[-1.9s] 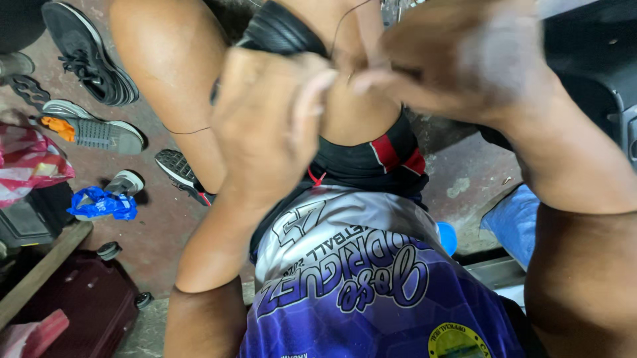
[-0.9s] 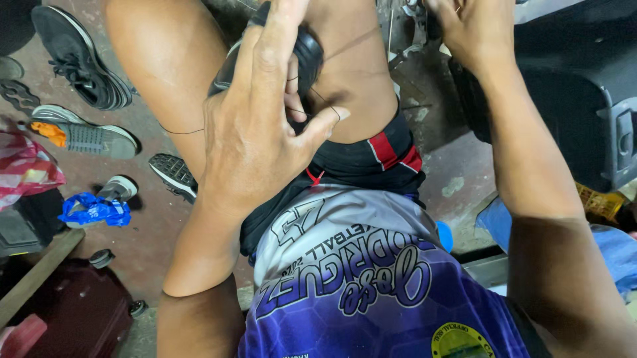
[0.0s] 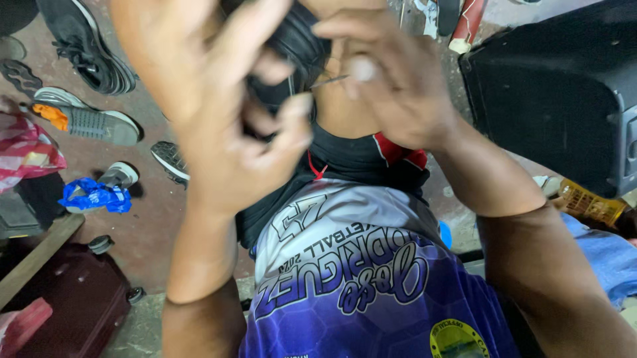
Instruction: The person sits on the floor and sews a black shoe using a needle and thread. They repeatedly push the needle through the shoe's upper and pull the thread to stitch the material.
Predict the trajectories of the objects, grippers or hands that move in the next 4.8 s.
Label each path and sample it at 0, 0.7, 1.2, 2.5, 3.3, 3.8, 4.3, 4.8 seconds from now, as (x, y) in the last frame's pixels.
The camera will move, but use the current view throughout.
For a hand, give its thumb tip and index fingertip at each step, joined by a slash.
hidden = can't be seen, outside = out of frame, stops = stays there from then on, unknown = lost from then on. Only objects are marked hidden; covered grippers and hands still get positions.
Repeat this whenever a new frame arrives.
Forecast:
black leather shoe: (291, 52) (273, 63) (280, 63) (267, 59) (267, 39) (266, 40) (246, 37) (284, 84)
brass-handled stitching needle: (343, 77) (344, 49) (372, 67) hidden (376, 34) (373, 43) (371, 52) (369, 61)
black sewing thread: (311, 87) (211, 101) (345, 51) (160, 95) (169, 91) (170, 95) (170, 95) (190, 112)
left hand: (285, 97)/(250, 15) (112, 130)/(107, 141) (245, 95)/(225, 126) (237, 103)/(230, 105) (278, 66)/(271, 77) (280, 71)/(256, 66) (275, 63)/(265, 81) (166, 116)/(156, 115)
right hand: (353, 70)/(336, 32) (298, 91)/(314, 20) (340, 90)/(371, 58) outside (348, 31)/(322, 12) (352, 24)/(352, 24) (264, 31)/(269, 31) (370, 73)/(364, 55)

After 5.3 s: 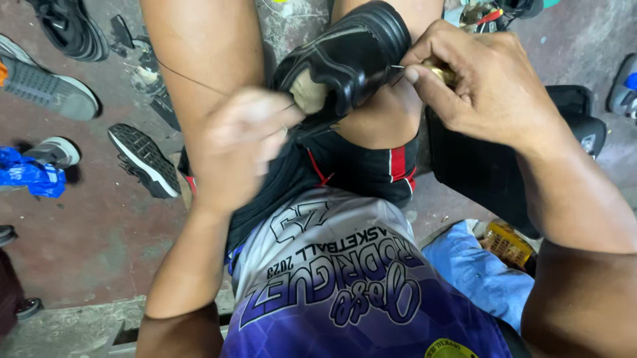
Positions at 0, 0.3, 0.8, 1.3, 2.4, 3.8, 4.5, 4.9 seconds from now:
black leather shoe: (338, 68) (337, 64) (334, 62) (344, 63) (344, 66) (392, 45) (394, 58) (341, 69)
brass-handled stitching needle: (434, 71) (390, 73) (379, 68) hidden (492, 60) hidden (424, 103) (438, 90)
black sewing thread: (199, 83) (217, 82) (219, 78) (228, 76) (409, 54) (390, 99) (387, 110) (403, 86)
left hand: (259, 111)/(274, 90) (320, 95)/(323, 119) (325, 87)/(321, 104) (321, 89)/(320, 107) (289, 90)/(294, 92) (401, 114)/outside (399, 113)/outside (276, 97)/(260, 90)
right hand: (414, 75)/(417, 65) (398, 85)/(402, 73) (386, 84)/(392, 66) (399, 76)/(429, 65) (466, 64)/(499, 59) unknown

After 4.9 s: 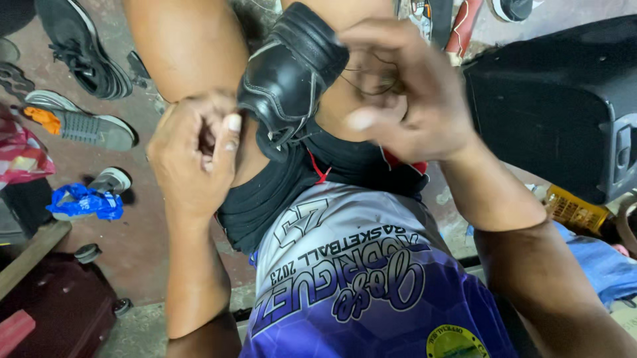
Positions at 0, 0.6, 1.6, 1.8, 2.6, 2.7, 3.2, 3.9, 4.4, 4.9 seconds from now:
black leather shoe: (289, 75) (280, 72) (266, 77) (252, 69) (299, 31) (309, 28) (328, 5) (314, 9) (277, 33) (291, 44)
brass-handled stitching needle: (383, 80) (350, 64) (342, 51) (300, 80) (465, 32) (472, 22) (456, 45) (374, 19) (392, 26) (409, 33)
black sewing thread: (368, 72) (215, 109) (182, 101) (177, 102) outside (402, 34) (176, 79) (176, 79) (153, 92) (185, 109)
left hand: (227, 119)/(210, 117) (170, 132)/(143, 118) (251, 115)/(239, 119) (259, 114)/(237, 140) (288, 55)/(261, 89) (296, 54)/(272, 77) (325, 40)/(313, 44) (327, 46)/(300, 66) (240, 97)/(219, 114) (220, 130)/(196, 114)
right hand: (358, 116)/(366, 43) (319, 108)/(338, 17) (300, 62)/(322, 75) (248, 59)/(282, 65) outside/(455, 7) (483, 19)/(450, 25) (431, 35)/(415, 10) (407, 35)/(387, 15) (347, 44)/(352, 30) (379, 36)/(396, 33)

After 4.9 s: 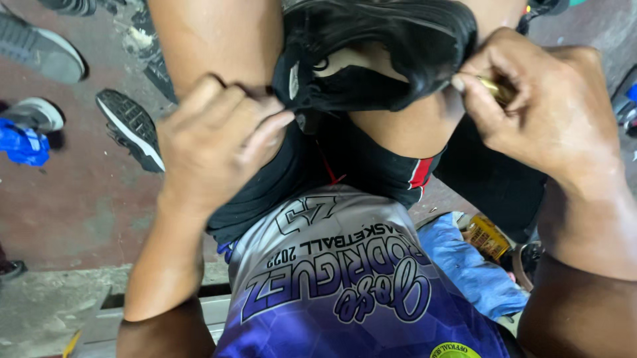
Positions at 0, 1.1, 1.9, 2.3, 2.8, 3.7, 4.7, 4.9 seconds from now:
black leather shoe: (373, 55) (383, 49) (392, 55) (413, 32) (450, 53) (443, 63) (390, 62) (372, 51)
brass-handled stitching needle: (492, 89) (438, 79) (558, 54) (518, 95) (452, 91) hidden (455, 94) (436, 78)
black sewing thread: (254, 87) (233, 64) (457, 59) (472, 71) (433, 78) (431, 117) (203, 56) (218, 67)
left hand: (284, 120)/(267, 98) (364, 81)/(365, 87) (333, 82)/(343, 60) (458, 95)/(478, 78) (417, 44)/(411, 37) (437, 147)/(474, 29) (262, 88)/(224, 118) (117, 59)/(94, 110)
right hand: (463, 82)/(479, 84) (443, 94)/(461, 91) (515, 86)/(537, 59) (489, 100)/(530, 102) (421, 100)/(442, 80) unknown

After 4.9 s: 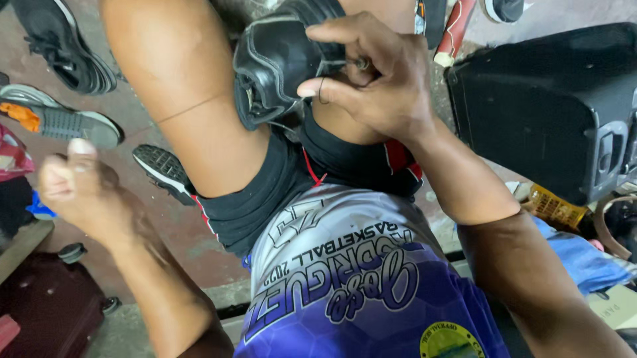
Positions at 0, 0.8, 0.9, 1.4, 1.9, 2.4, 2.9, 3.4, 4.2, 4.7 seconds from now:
black leather shoe: (284, 60) (290, 67) (291, 66) (268, 47) (252, 33) (359, 2) outside outside (307, 17) (315, 22)
brass-handled stitching needle: (358, 64) (390, 73) (429, 67) (466, 52) (506, 35) (550, 17) (455, 33) outside (422, 8) (424, 15)
black sewing thread: (189, 109) (351, 104) (357, 100) (379, 75) (404, 46) (431, 13) (382, 69) (382, 69) (194, 98) (255, 109)
left hand: (87, 133)/(86, 177) (224, 116)/(218, 140) (237, 112)/(229, 100) (279, 104)/(272, 98) (235, 98)/(230, 97) (362, 37)/(341, 29) (371, 33)/(353, 20) (365, 40)/(320, 65) (101, 89)/(86, 94) (186, 115)/(182, 99)
right hand: (307, 89)/(323, 33) (361, 86)/(375, 70) (387, 72)/(399, 74) (301, 17)/(315, 15) outside outside (430, 24)/outside (435, 11)/outside (389, 14)/outside (388, 16)/(411, 20)

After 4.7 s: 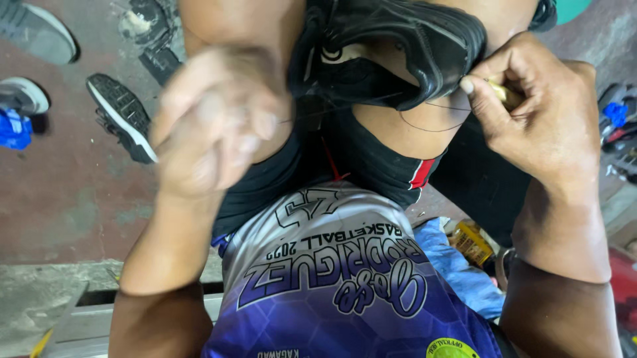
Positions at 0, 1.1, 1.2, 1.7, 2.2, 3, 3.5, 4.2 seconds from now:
black leather shoe: (388, 52) (400, 50) (403, 51) (424, 67) (468, 74) (448, 70) (441, 66) (396, 60)
brass-handled stitching needle: (498, 92) (456, 79) (460, 75) hidden hidden hidden hidden (470, 85)
black sewing thread: (314, 112) (245, 49) (249, 49) (455, 74) (431, 119) (412, 117) (444, 119) (261, 76)
left hand: (273, 105)/(269, 86) (377, 84)/(377, 81) (380, 81)/(383, 76) (368, 91)/(371, 72) (470, 84)/(472, 81) (453, 141)/(505, 35) (459, 140)/(523, 30) (220, 76)/(183, 117)
right hand: (467, 79)/(484, 90) (472, 93)/(482, 88) (471, 93)/(498, 86) (526, 105)/(562, 94) (445, 138)/(476, 99) (535, 97)/(549, 83) unknown

